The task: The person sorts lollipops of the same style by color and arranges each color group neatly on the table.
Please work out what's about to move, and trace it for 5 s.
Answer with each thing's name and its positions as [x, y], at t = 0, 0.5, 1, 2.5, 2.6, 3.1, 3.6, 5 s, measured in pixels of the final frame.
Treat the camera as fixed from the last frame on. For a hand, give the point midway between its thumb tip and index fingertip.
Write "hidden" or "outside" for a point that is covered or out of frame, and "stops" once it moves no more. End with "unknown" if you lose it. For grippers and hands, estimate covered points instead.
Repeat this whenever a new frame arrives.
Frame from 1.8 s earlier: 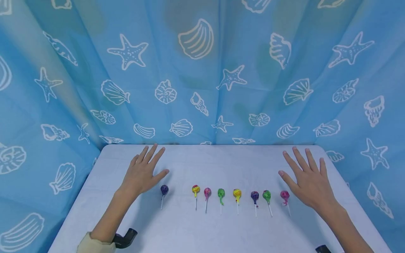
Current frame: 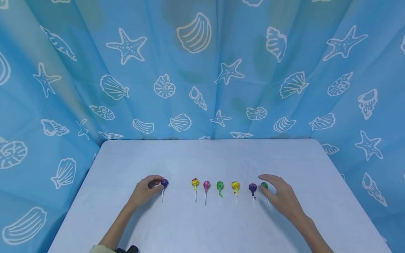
purple lollipop: [165, 183] [165, 183] [165, 183] [165, 184] [165, 184] [164, 183] [164, 176] [167, 158]
left hand: [168, 180] [168, 180] [169, 180] [169, 180] [168, 180] [169, 180] [169, 173] [171, 156]
right hand: [260, 180] [256, 181] [254, 183] [252, 185] [252, 185] [253, 184] [253, 184] [253, 178]

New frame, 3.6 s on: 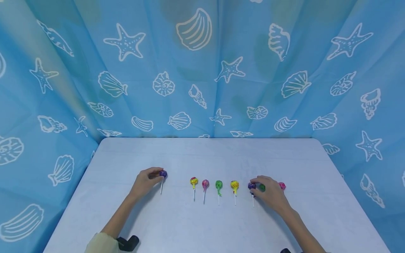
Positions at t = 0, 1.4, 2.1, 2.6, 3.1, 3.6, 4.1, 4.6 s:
purple lollipop: [163, 174] [166, 156] stops
purple lollipop: [252, 187] [252, 181] [233, 161] [209, 153] [189, 153] [179, 156] [175, 156] [174, 157]
left hand: [168, 171] [170, 154] stops
right hand: [252, 183] [252, 178] [234, 159] [212, 151] [193, 151] [183, 153] [179, 154] [179, 153]

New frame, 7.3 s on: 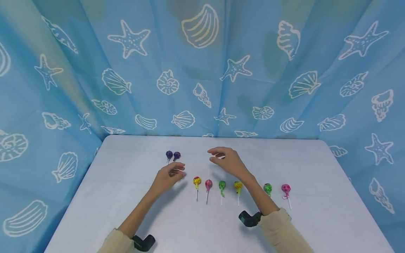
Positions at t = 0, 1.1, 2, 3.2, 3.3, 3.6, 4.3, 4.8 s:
yellow and red lollipop: [197, 181] [198, 182] [188, 181] [164, 179] stops
yellow lollipop: [238, 186] [238, 186] [238, 185] [238, 183] [237, 181] [223, 176] [184, 173] [175, 177]
left hand: [189, 168] [202, 176] [193, 177] [169, 174] stops
right hand: [212, 154] [239, 180] [240, 182] [240, 180] [238, 178] [226, 173] [188, 169] [181, 173]

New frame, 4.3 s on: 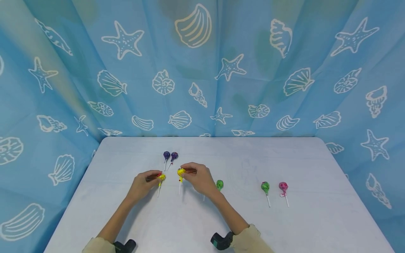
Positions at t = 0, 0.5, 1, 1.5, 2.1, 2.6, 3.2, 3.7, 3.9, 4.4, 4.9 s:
yellow lollipop: [181, 173] [173, 177] [171, 177] stops
left hand: [166, 174] [166, 173] [167, 173] [167, 173] [167, 173] [167, 172] [164, 170] [167, 167] [172, 168] [189, 175] [203, 177]
right hand: [186, 169] [178, 172] [175, 173] [175, 173] [175, 173] [175, 173] [176, 173] [183, 171] [189, 172] [217, 174] [249, 174]

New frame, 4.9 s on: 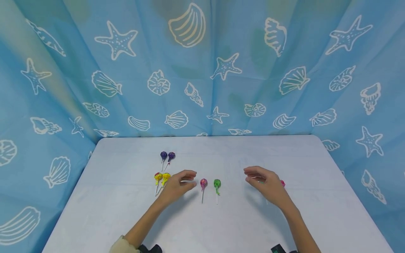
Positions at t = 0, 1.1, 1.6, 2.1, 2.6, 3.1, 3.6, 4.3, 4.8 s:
pink lollipop: [204, 183] [203, 183] [204, 183] [204, 184] [195, 186] [172, 193] [155, 201] stops
pink lollipop: [282, 183] [282, 183] [280, 183] [280, 184] [280, 184] [280, 184] [281, 185] [278, 183] [253, 181]
left hand: [200, 177] [208, 177] [208, 179] [208, 181] [200, 183] [178, 190] [161, 198] stops
right hand: [246, 173] [284, 176] [281, 179] [281, 179] [281, 180] [281, 180] [281, 180] [278, 178] [254, 177]

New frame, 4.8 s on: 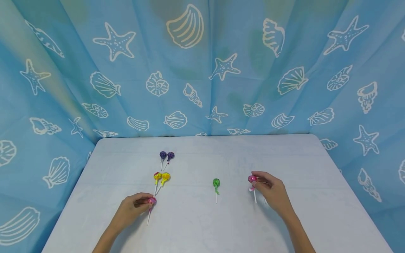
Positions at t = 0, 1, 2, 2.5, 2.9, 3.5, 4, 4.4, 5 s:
pink lollipop: [252, 179] [181, 194] [163, 202] stops
left hand: [158, 197] [158, 197] [158, 196] [158, 196] [158, 196] [158, 196] [158, 195] [155, 191] [169, 179]
right hand: [253, 176] [183, 190] [167, 197] [166, 197] [166, 196] [165, 197] [166, 196] [171, 191] [201, 182]

